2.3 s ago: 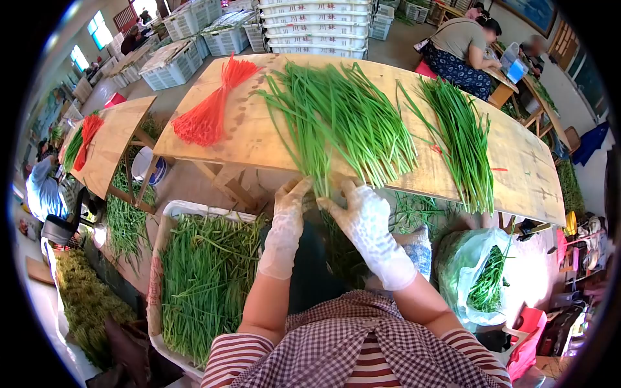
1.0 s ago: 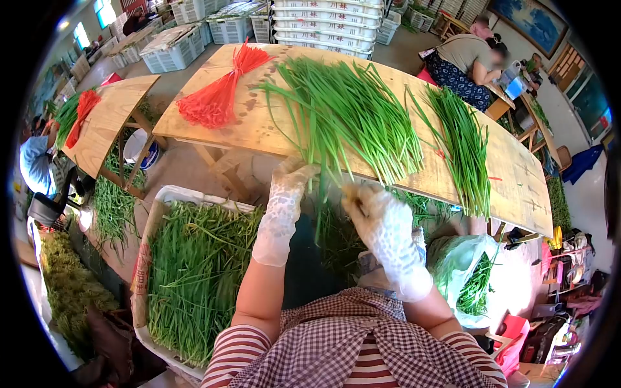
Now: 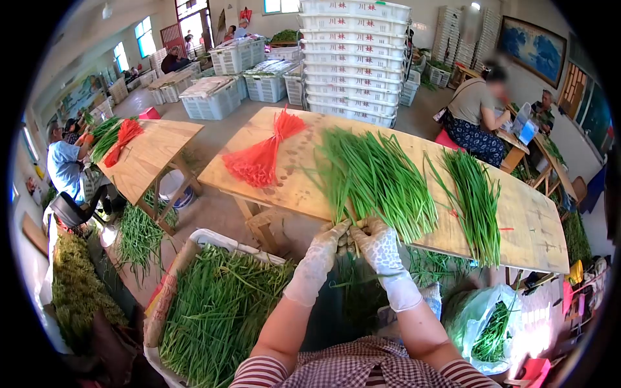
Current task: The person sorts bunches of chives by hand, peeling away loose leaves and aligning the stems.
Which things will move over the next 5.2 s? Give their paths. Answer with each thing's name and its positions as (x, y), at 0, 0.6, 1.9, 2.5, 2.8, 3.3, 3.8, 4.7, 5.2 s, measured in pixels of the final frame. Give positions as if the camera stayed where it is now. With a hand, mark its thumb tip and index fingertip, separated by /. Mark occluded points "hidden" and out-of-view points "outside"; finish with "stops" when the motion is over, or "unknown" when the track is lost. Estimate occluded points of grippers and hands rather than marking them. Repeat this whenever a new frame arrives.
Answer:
bunch of trimmed green chives: (339, 175) (340, 178) (373, 186) (372, 193) (366, 197) (360, 197) (362, 196) (367, 200) (366, 201)
left hand: (347, 223)/(349, 226) (338, 206)/(343, 205) (379, 223)/(378, 221) (390, 236)/(387, 228) (371, 232)/(373, 228) (372, 239)/(373, 237) (384, 236)/(384, 234) (376, 236)/(379, 233) (383, 243)/(387, 240)
right hand: (353, 227)/(355, 230) (396, 301)/(402, 296) (401, 241)/(409, 239) (406, 226)/(415, 209) (430, 227)/(437, 212) (408, 235)/(409, 236) (396, 262)/(406, 258) (394, 257)/(396, 248) (394, 240)/(401, 239)

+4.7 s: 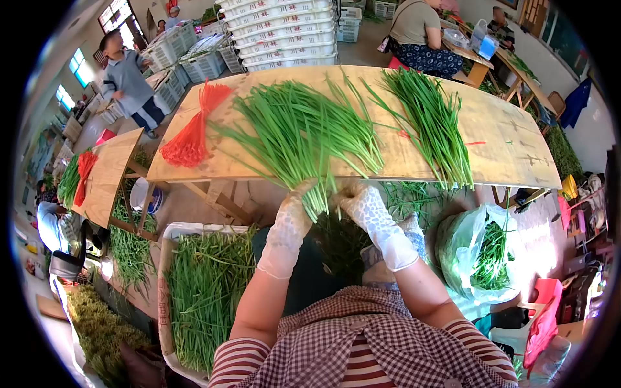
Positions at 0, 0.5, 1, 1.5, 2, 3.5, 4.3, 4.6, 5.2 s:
left hand: (309, 179)/(315, 175) (318, 185)/(323, 180) (317, 186)/(324, 179) (318, 175)/(323, 172) (311, 173)/(315, 169) (326, 173)/(331, 173) (326, 172)/(331, 170) (339, 173)/(340, 171) (319, 172)/(318, 170)
right hand: (337, 197)/(340, 186) (329, 179)/(341, 176) (329, 178)/(343, 174) (331, 183)/(340, 175) (365, 229)/(365, 225) (366, 158)/(372, 156) (366, 185)/(355, 168) (356, 206)/(344, 194) (370, 184)/(378, 179)

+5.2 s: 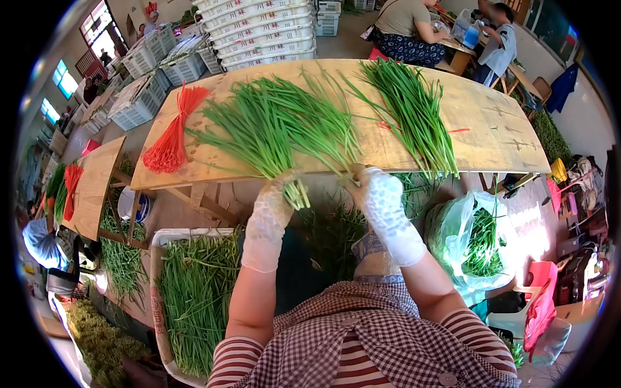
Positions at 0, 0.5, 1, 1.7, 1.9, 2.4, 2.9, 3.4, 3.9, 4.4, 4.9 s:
bunch of trimmed green chives: (258, 139) (264, 143) (258, 144) (253, 140) (253, 134) (254, 135) (244, 143) (256, 146) stops
left hand: (296, 169)/(296, 168) (311, 174)/(315, 170) (307, 177)/(312, 172) (293, 171)/(297, 169) (296, 170)/(299, 167) (297, 169)/(298, 166) (288, 171)/(289, 167) (299, 179)/(299, 178) (309, 176)/(310, 174) (307, 172)/(310, 169) (309, 177)/(308, 177)
right hand: (349, 178)/(358, 172) (334, 178)/(342, 173) (328, 172)/(325, 175) (335, 163)/(344, 161) (334, 159)/(341, 162) (307, 177)/(313, 176) (327, 202)/(331, 200) (348, 172)/(354, 169) (343, 159)/(353, 161) (319, 187)/(327, 185) (338, 154)/(348, 154)

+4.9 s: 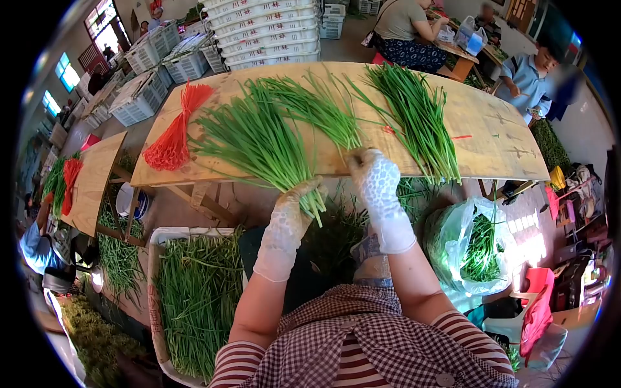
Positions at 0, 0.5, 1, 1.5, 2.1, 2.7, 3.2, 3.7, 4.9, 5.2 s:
bunch of trimmed green chives: (266, 145) (261, 144) (261, 146) (261, 144) (257, 142) (268, 142) (278, 102) (292, 84) (271, 56) (292, 34)
left hand: (314, 180)/(313, 180) (315, 175)/(318, 170) (309, 174)/(310, 173) (309, 177)/(311, 175) (299, 173)/(300, 172) (312, 183)/(315, 179) (328, 156)/(316, 132) (340, 141)/(347, 142) (303, 95)/(312, 76) (334, 60)/(317, 36)
right hand: (344, 157)/(354, 158) (336, 180)/(346, 174) (338, 172)/(344, 171) (323, 183)/(331, 184) (380, 157)/(386, 152) (331, 171)/(334, 163) (306, 147)/(320, 93) (316, 130)/(338, 105) (299, 109)/(319, 62) (306, 86)/(316, 36)

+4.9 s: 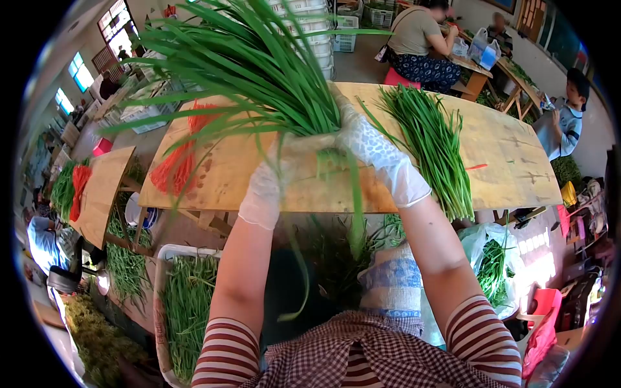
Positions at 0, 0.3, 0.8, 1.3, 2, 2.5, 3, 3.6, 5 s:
bunch of trimmed green chives: (277, 87) (296, 63) (311, 51) (276, 137) (291, 202) (273, 202) (271, 205) (279, 208) (266, 222)
left hand: (311, 135)/(322, 110) (346, 95)/(327, 64) (348, 91)/(339, 64) (260, 108)/(274, 101) (272, 195)/(287, 164) (283, 189)/(286, 175) (277, 190)/(280, 180) (286, 205)/(297, 182) (269, 221)/(280, 204)
right hand: (308, 147)/(330, 91) (315, 123)/(326, 63) (330, 121)/(329, 96) (438, 172)/(437, 146) (395, 227)/(399, 212) (391, 240)/(400, 224) (399, 225)/(402, 217) (363, 234)/(376, 196) (347, 255)/(345, 241)

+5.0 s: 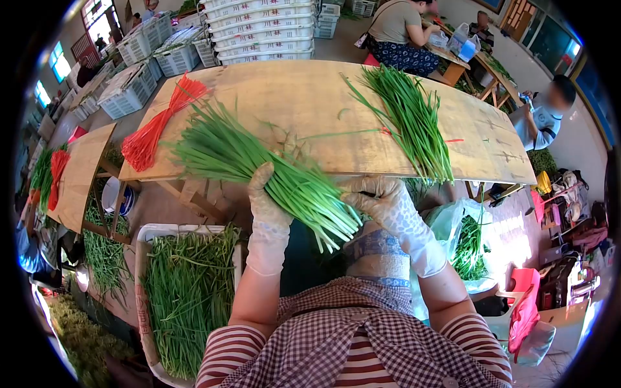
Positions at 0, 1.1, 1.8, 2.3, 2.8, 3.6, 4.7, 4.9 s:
bunch of trimmed green chives: (266, 171) (433, 165) (427, 120) (416, 110) (383, 137) stops
handful of untrimmed chives: hidden hidden hidden hidden hidden hidden (153, 328) (132, 327)
left hand: (272, 166)/(281, 152) (232, 157)/(228, 145) (418, 166)/(412, 149) (429, 163)/(426, 140) (240, 298)/(215, 281) (210, 386)/(199, 382) (174, 341)/(156, 333) (187, 358)/(169, 352)
right hand: (346, 202)/(343, 190) (513, 174)/(506, 142) (446, 164)/(448, 153) (432, 146)/(434, 134) (309, 197)/(305, 168) (206, 292)/(190, 276) (166, 342)/(149, 339) (132, 330)/(121, 317)

